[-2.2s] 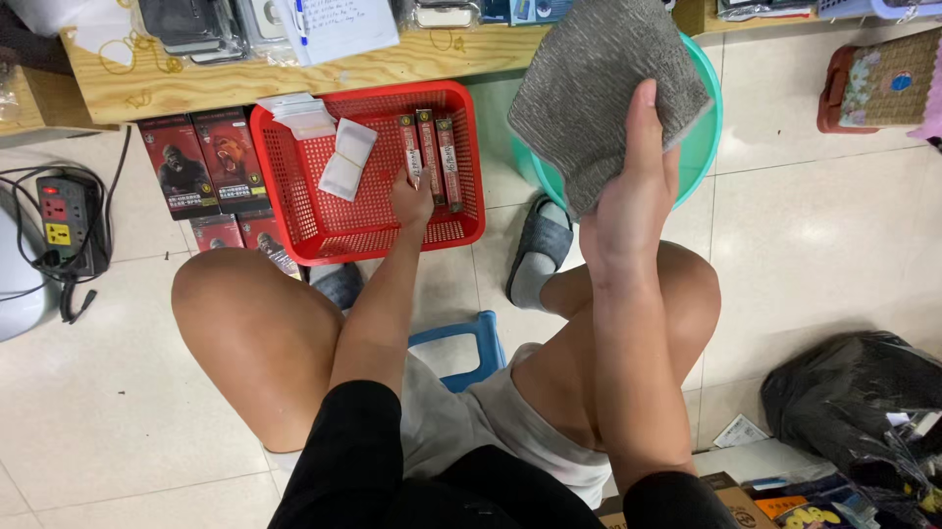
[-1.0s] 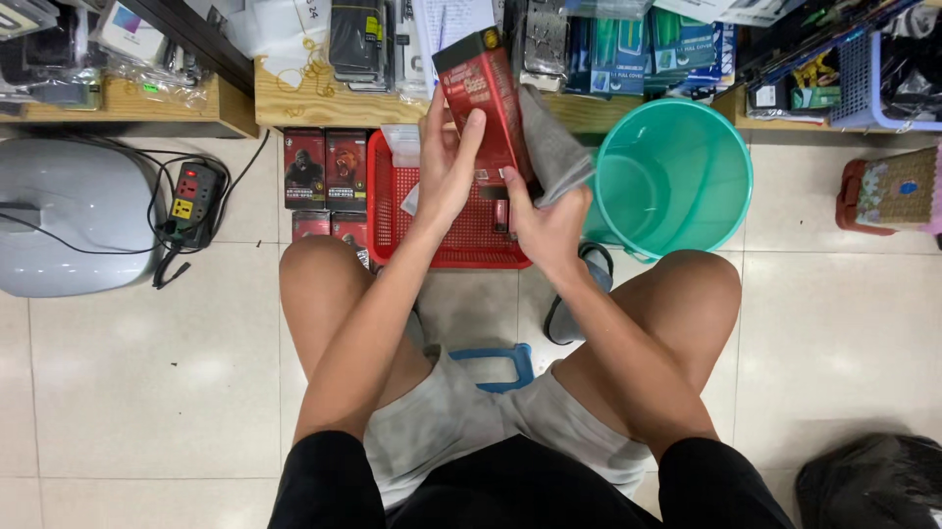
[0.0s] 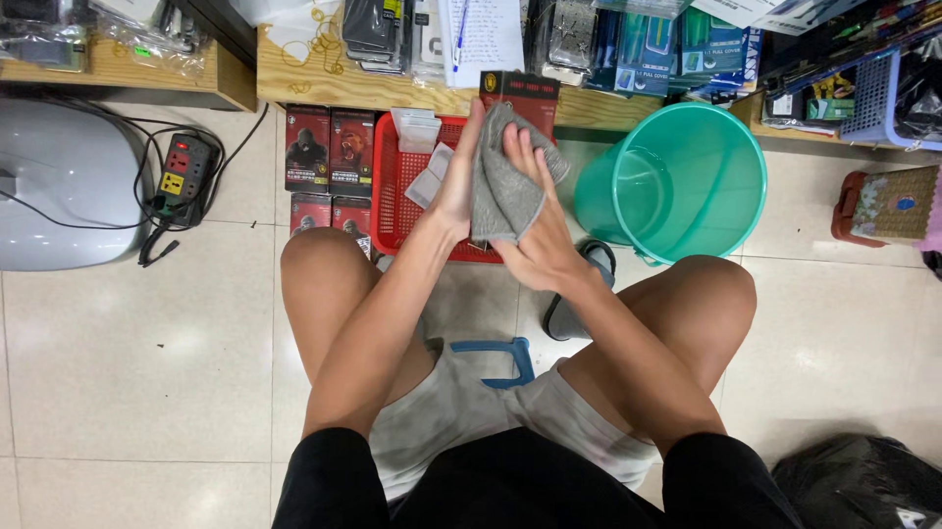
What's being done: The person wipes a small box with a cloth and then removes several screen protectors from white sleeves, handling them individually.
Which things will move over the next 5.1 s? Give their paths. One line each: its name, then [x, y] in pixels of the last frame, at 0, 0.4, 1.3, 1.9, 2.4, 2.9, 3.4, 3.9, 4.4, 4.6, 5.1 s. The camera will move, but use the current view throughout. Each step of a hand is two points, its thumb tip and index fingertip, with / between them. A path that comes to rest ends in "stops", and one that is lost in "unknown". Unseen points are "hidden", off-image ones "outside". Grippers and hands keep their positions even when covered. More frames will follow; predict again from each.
gray cloth: [508, 176] [570, 98] [543, 169] [578, 126] [611, 117] [539, 176] [532, 140] [617, 92] [562, 174] [551, 171] [598, 110]
red and black screen protector box: [521, 125] [521, 201] [471, 119] [517, 174] [523, 159] [480, 109] [495, 182] [532, 194] [487, 115] [478, 117] [533, 196]
left hand: [475, 106]/[522, 128] [516, 135]/[560, 145] [462, 79]/[444, 71] [544, 141]/[513, 79] [522, 145]/[492, 61] [443, 67]/[492, 90] [493, 111]/[527, 95] [539, 135]/[568, 101] [422, 68]/[426, 21] [443, 66]/[413, 33] [551, 144]/[537, 119]
right hand: [487, 218]/[492, 150] [547, 135]/[581, 62] [511, 193]/[517, 216] [546, 167]/[554, 130] [669, 135]/[617, 90] [510, 197]/[527, 159] [526, 201]/[535, 120] [653, 103]/[618, 79] [533, 184]/[536, 159] [517, 186]/[518, 181] [577, 137]/[584, 113]

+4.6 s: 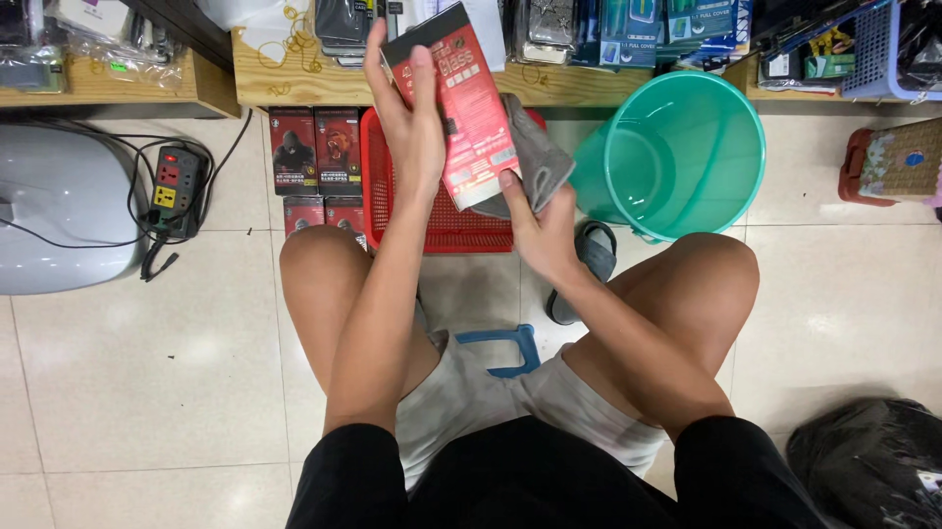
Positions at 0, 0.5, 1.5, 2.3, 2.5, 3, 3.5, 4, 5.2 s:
gray cloth: [537, 159] [599, 88] [473, 202] [635, 139] [584, 152] [670, 120] [649, 154] [710, 133] hidden
red and black screen protector box: [456, 109] [521, 186] [436, 108] [513, 127] [521, 133] [540, 148] [482, 82] [476, 81] [522, 104]
left hand: [414, 59]/[383, 27] [534, 131]/[519, 106] [396, 96]/[420, 79] [533, 138]/[512, 104] [509, 143]/[506, 155] [544, 159]/[541, 126] [497, 88]/[477, 88] [489, 83]/[475, 82] [533, 114]/[511, 82]
right hand: [503, 177]/[504, 171] [561, 122]/[568, 95] [468, 243]/[457, 202] [573, 172]/[579, 111] [516, 212]/[500, 149] [602, 138]/[589, 102] [692, 102]/[609, 98] [774, 76]/[815, 126] [628, 104]/[589, 105]

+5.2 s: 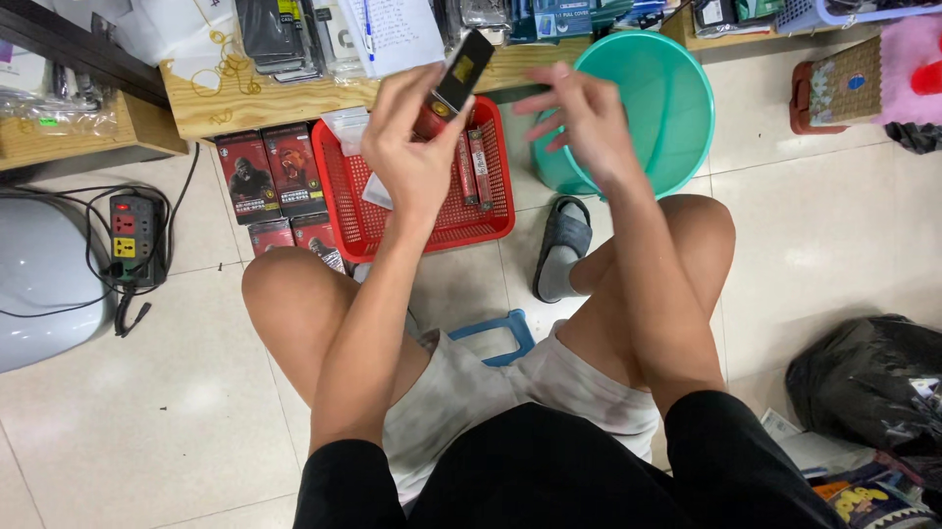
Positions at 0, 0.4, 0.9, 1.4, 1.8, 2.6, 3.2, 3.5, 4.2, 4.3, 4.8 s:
red and black screen protector box: [453, 85] [466, 108] [456, 116] [471, 122] [472, 121] [430, 105] [445, 127] [456, 131] [462, 54] [435, 81] [392, 88]
stack of white sleeves: hidden hidden hidden hidden [489, 128] [448, 94] hidden hidden hidden hidden [483, 117]
left hand: [467, 94]/[437, 64] [529, 174]/[501, 110] [497, 158]/[459, 71] [493, 169]/[464, 73] [492, 163]/[468, 116] [468, 148]/[414, 51] [488, 162]/[455, 73] [495, 163]/[451, 72] [478, 143]/[408, 84] [487, 166]/[466, 117] [442, 183]/[380, 83]
right hand: [557, 68]/[523, 77] [507, 87]/[498, 64] [489, 111]/[489, 90] [515, 112]/[502, 83] [510, 85]/[506, 82] [485, 140]/[474, 104] [480, 125]/[484, 55] [464, 135]/[463, 60] [533, 67]/[535, 27] [505, 90]/[486, 54] [486, 90]/[466, 65]

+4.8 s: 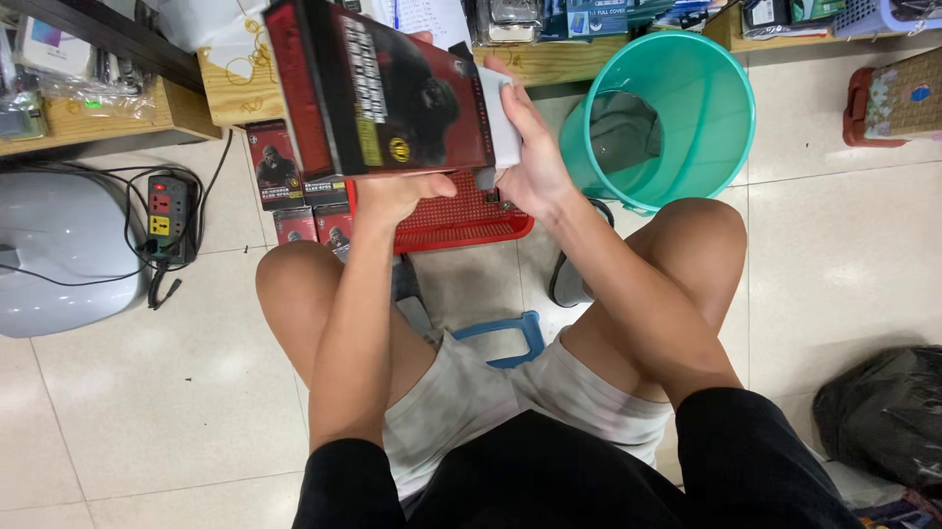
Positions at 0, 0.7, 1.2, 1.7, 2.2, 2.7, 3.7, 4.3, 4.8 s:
red and black screen protector box: [386, 96] [318, 136] [428, 186] [422, 191] [441, 199] stops
stack of white sleeves: [500, 118] [519, 65] [518, 70] [525, 73] [524, 66] [509, 200] [410, 87] [445, 76] [447, 68]
left hand: [452, 185]/[395, 81] [252, 141]/[316, 101] [405, 182]/[413, 185] [415, 207]/[421, 210] [481, 183]/[472, 194] [446, 115]/[532, 142] [410, 81]/[426, 55] [434, 84]/[442, 62] [415, 77]/[418, 51]
right hand: [504, 90]/[486, 64] [583, 62]/[588, 42] [583, 57]/[591, 37] [591, 60]/[598, 40] [588, 52]/[597, 32] [509, 162]/[486, 127] [451, 144]/[450, 116] [464, 139]/[467, 142] [471, 129]/[466, 145]

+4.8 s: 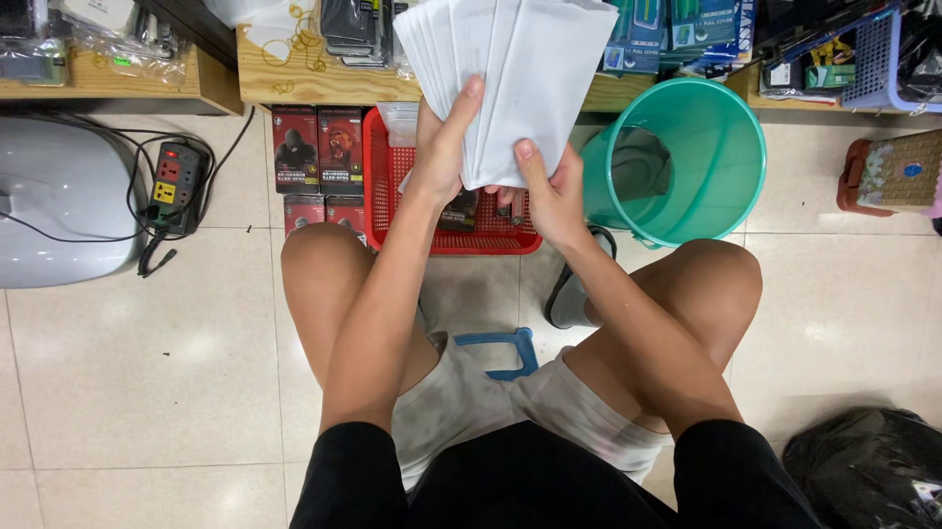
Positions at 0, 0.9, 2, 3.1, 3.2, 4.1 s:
stack of white sleeves: [508, 81] [510, 70] [525, 57] [472, 99] [474, 99] [424, 90]
left hand: [478, 84]/[479, 61] [438, 78]/[469, 55] [443, 66]/[449, 58] [510, 91]/[442, 55] [527, 99]/[431, 58] [472, 85]/[397, 64]
right hand: [523, 142]/[510, 157] [539, 134]/[518, 139] [559, 123]/[537, 119] [490, 151]/[518, 128] [496, 150]/[524, 134] [474, 143]/[472, 107]

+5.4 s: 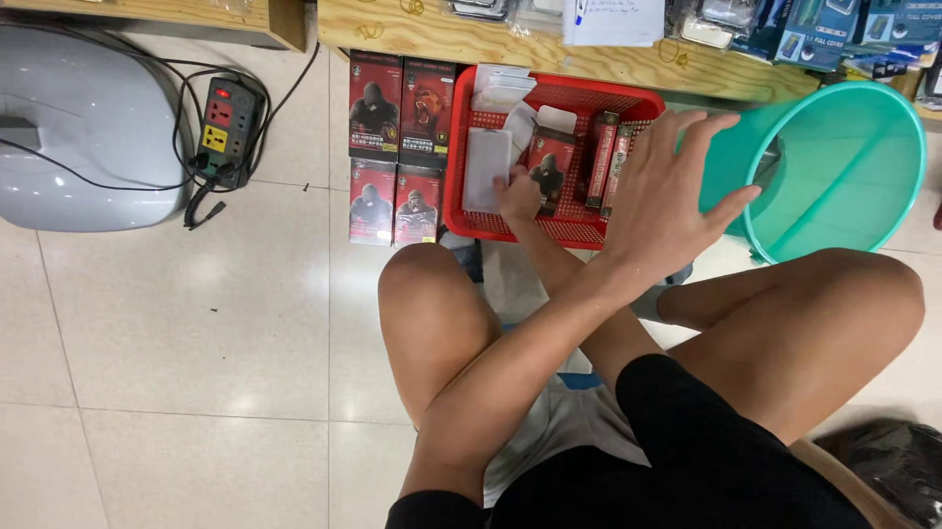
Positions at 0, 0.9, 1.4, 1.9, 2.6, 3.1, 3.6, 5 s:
single white sleeve: hidden [698, 137] [752, 191] [757, 204] [750, 199] [727, 230] [723, 257] [722, 94]
black glass screen protector: hidden hidden [805, 157] [798, 172] [790, 190] [898, 150] outside [773, 166]
left hand: [753, 188]/[728, 121] [728, 124]/[722, 139] [745, 170]/[722, 179] [753, 184]/[718, 196] [747, 196]/[718, 191] [739, 218]/[720, 222] [741, 255]/[712, 264] [741, 119]/[720, 144]
right hand: [498, 176]/[507, 178] [692, 162]/[708, 145] [822, 197]/[835, 192] [841, 207]/[855, 194] [826, 193]/[828, 201] outside outside [847, 179]/[702, 161]

